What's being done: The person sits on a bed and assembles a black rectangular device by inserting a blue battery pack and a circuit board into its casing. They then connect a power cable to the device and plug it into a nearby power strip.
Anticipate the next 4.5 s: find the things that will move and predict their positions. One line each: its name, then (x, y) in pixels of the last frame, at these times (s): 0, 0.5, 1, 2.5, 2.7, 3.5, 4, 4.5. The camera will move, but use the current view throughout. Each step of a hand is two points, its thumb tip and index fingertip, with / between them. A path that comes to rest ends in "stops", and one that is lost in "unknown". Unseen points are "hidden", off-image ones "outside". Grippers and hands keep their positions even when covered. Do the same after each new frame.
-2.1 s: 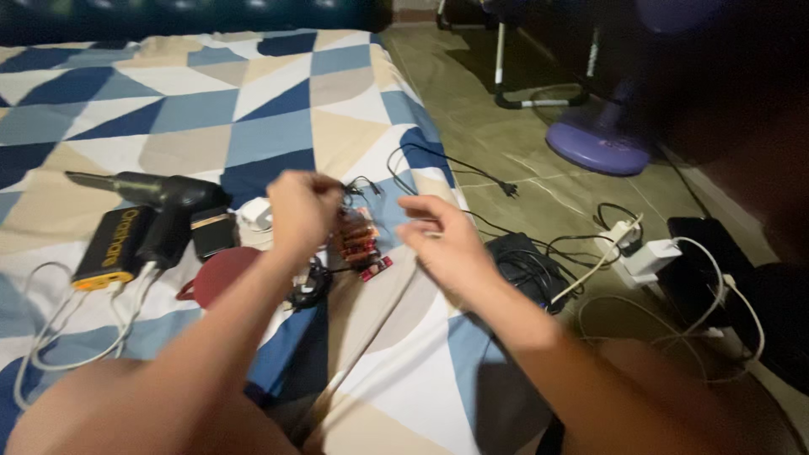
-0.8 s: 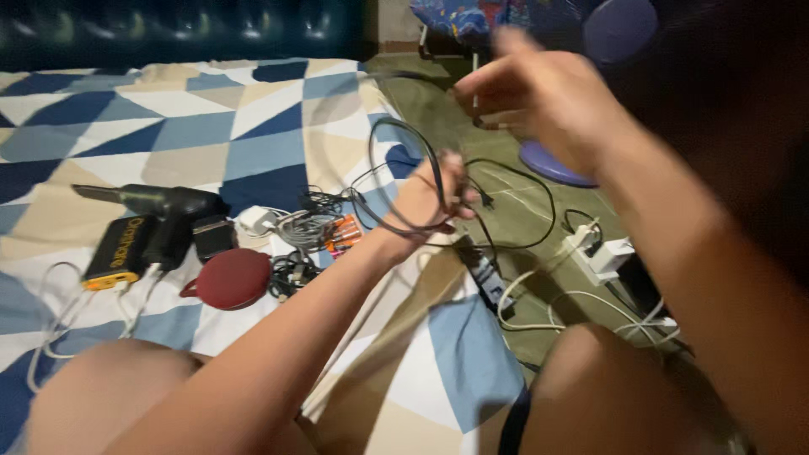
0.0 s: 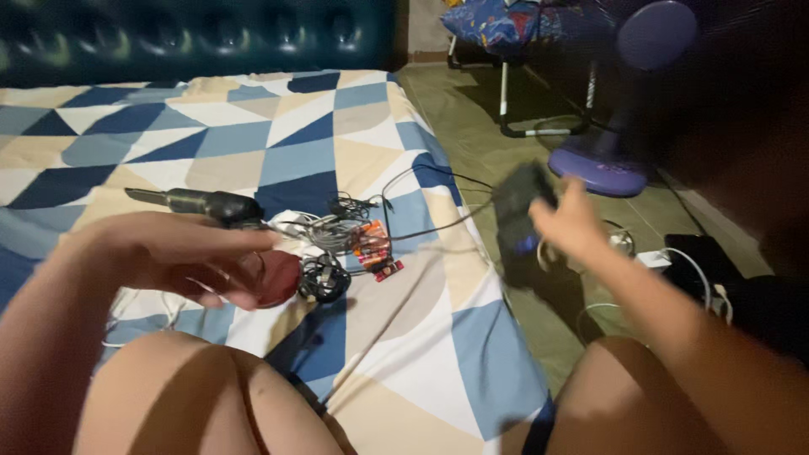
black rectangular device casing: (522, 209) (481, 222) (454, 226) (490, 226) (509, 130) (475, 186) (420, 210) (394, 213)
blue battery pack and circuit board on black tray: (525, 245) (526, 263) (507, 231) (564, 206) (570, 176) (543, 204) (472, 202) (435, 256)
long black power cable: (379, 238) (308, 291) (308, 291) (364, 225) (327, 298) (357, 317) (380, 358) (367, 355)
left hand: (276, 237)/(254, 282) (511, 208)/(460, 218) (418, 167)/(471, 221) (372, 134)/(373, 165) (364, 297)/(350, 311) (392, 186)/(365, 206) (374, 197)/(385, 227) (357, 181)/(370, 196)
right hand: (535, 202)/(568, 176) (522, 238)/(515, 194) (477, 253)/(476, 210) (539, 205)/(516, 199) (563, 148)/(536, 141) (541, 172)/(506, 183) (491, 190)/(472, 233) (437, 245)/(420, 272)

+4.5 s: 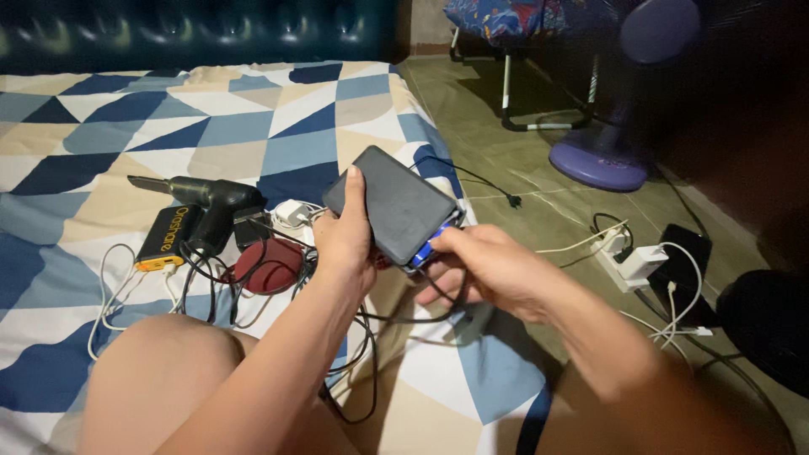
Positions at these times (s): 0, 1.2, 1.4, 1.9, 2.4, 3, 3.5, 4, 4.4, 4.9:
black rectangular device casing: (392, 202) (376, 274) (385, 293) (378, 297) (377, 325) stops
blue battery pack and circuit board on black tray: (432, 245) (428, 198) (410, 232) (420, 222) (427, 218) (435, 214) (418, 206) (407, 190) (408, 180) (405, 191)
long black power cable: (367, 341) (357, 381) stops
left hand: (354, 170)/(366, 186) (357, 241)/(361, 252) (363, 254)/(370, 254) (368, 259)/(363, 263) (420, 219)/(417, 233) (420, 231)/(421, 225) (432, 221)/(396, 228) (436, 209)/(382, 208) (384, 161)/(389, 160) (378, 162)/(369, 165)
right hand: (434, 234)/(417, 262) (451, 244)/(487, 209) (446, 267)/(484, 225) (451, 281)/(452, 261) (461, 266)/(447, 256) (473, 274)/(440, 271) (436, 260)/(433, 246) (430, 248)/(414, 246) (477, 210)/(439, 230) (471, 197)/(438, 203)

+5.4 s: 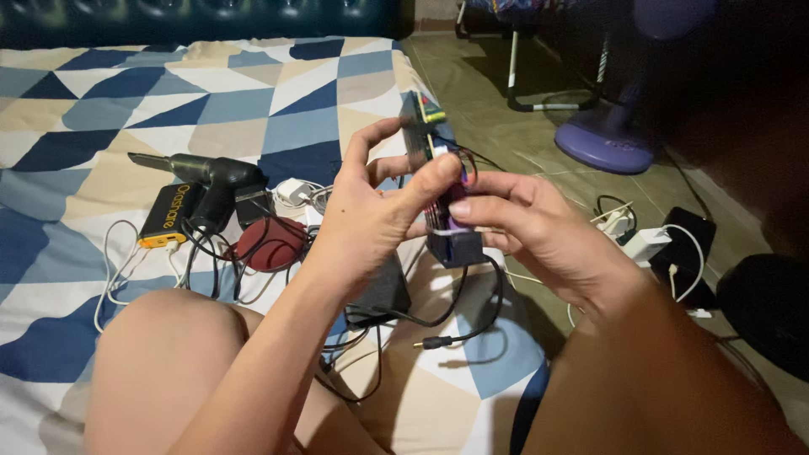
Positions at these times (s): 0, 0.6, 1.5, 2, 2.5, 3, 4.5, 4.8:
black rectangular device casing: (379, 291) (379, 291) hidden hidden hidden hidden (386, 299) (363, 218)
blue battery pack and circuit board on black tray: (440, 177) (484, 174) (447, 178) (441, 188) (457, 182) (467, 178) (520, 206) (519, 221)
left hand: (446, 165)/(397, 123) (462, 162)/(428, 142) (400, 196)/(444, 200) (417, 209)/(431, 206) (409, 204)/(448, 202) (410, 206)/(461, 217) (418, 255)/(347, 222) (405, 228)/(315, 185)
right hand: (463, 207)/(443, 195) (527, 183)/(477, 187) (494, 194)/(479, 188) (485, 194)/(477, 188) (509, 170)/(481, 192) (508, 176)/(466, 186) (568, 192)/(498, 191) (568, 211)/(496, 203)

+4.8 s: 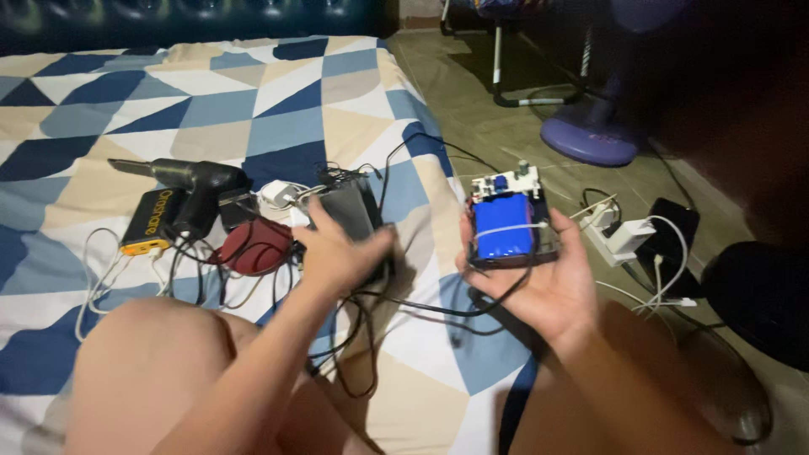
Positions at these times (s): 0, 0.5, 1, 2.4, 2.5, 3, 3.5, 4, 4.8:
black rectangular device casing: (351, 221) (315, 171) (357, 165) (372, 205) (377, 204) (352, 198) (384, 188) (409, 216) (369, 220)
blue battery pack and circuit board on black tray: (506, 220) (480, 219) (479, 217) (472, 260) (486, 249) (480, 252) (447, 266) (462, 279) (419, 237)
left hand: (394, 230)/(302, 189) (279, 142)/(336, 125) (303, 135)/(357, 145) (322, 166)/(319, 167) (317, 177)/(325, 170) (321, 167)/(289, 178) (347, 162)/(323, 168) (377, 188)/(341, 180) (343, 208)/(325, 225)
right hand: (554, 208)/(483, 202) (524, 205)/(450, 204) (528, 198)/(449, 202) (521, 228)/(443, 241) (529, 223)/(448, 229) (527, 231)/(445, 238) (489, 239)/(430, 260) (510, 247)/(481, 240) (493, 196)/(442, 209)

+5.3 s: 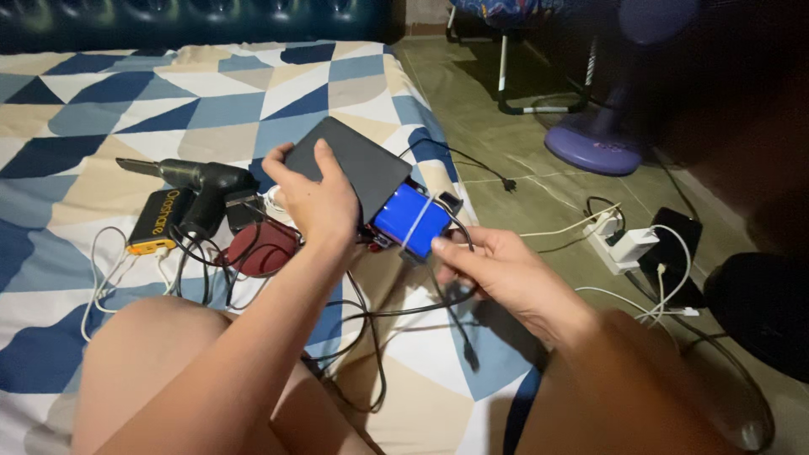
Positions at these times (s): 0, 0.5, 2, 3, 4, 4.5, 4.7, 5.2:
black rectangular device casing: (351, 167) (376, 185) (371, 175) (339, 138) (316, 180) (310, 181) (315, 188) (351, 168)
blue battery pack and circuit board on black tray: (412, 217) (423, 225) (405, 199) (380, 181) (367, 196) (356, 197) (363, 203) (402, 201)
long black power cable: (356, 341) (356, 341) (356, 341) (363, 323) (359, 334) stops
left hand: (321, 147)/(282, 149) (348, 168)/(324, 174) (302, 121)/(382, 137) (278, 79)/(332, 92) (286, 131)/(285, 152) (282, 139)/(282, 164) (287, 144)/(296, 166) (323, 117)/(334, 136)
right hand: (438, 249)/(437, 261) (452, 223)/(428, 248) (411, 211)/(426, 184) (454, 191)/(429, 190) (450, 226)/(424, 235) (490, 215)/(472, 207) (476, 233)/(459, 221) (428, 229)/(423, 224)

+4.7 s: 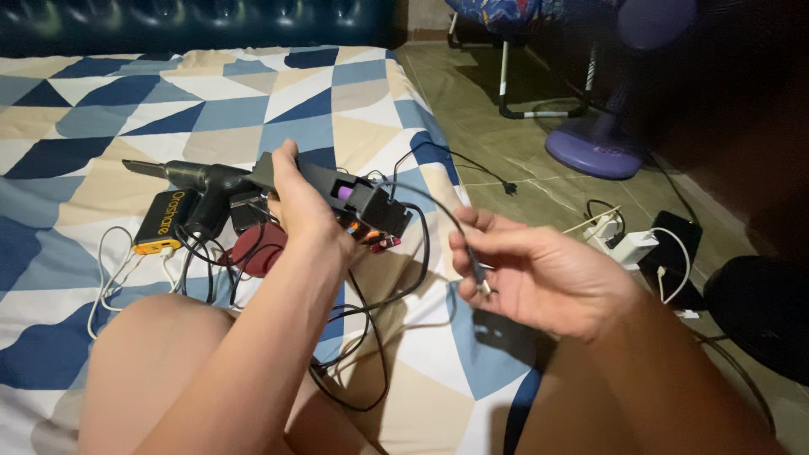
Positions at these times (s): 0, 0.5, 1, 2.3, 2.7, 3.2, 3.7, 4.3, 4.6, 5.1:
black rectangular device casing: (316, 187) (352, 166) (349, 135) (353, 136) (359, 125) (361, 157) (359, 161) (277, 196) (312, 193) (278, 175)
blue battery pack and circuit board on black tray: (364, 202) (403, 200) (406, 203) (393, 188) (398, 231) (380, 212) (388, 208) (421, 166) (423, 157) (406, 179)
left hand: (288, 142)/(297, 165) (325, 116)/(335, 135) (310, 78)/(364, 118) (296, 73)/(376, 104) (359, 70)/(359, 69) (349, 108)/(376, 137) (311, 109)/(360, 123) (217, 160)/(298, 153) (236, 167)/(323, 154) (229, 184)/(296, 138)
right hand: (477, 231)/(459, 219) (429, 226)/(424, 222) (395, 236)/(401, 198) (393, 218)/(408, 137) (451, 247)/(429, 199) (406, 195)/(387, 221) (413, 188)/(384, 203) (455, 210)/(449, 205) (457, 215)/(473, 183) (461, 242)/(471, 194)

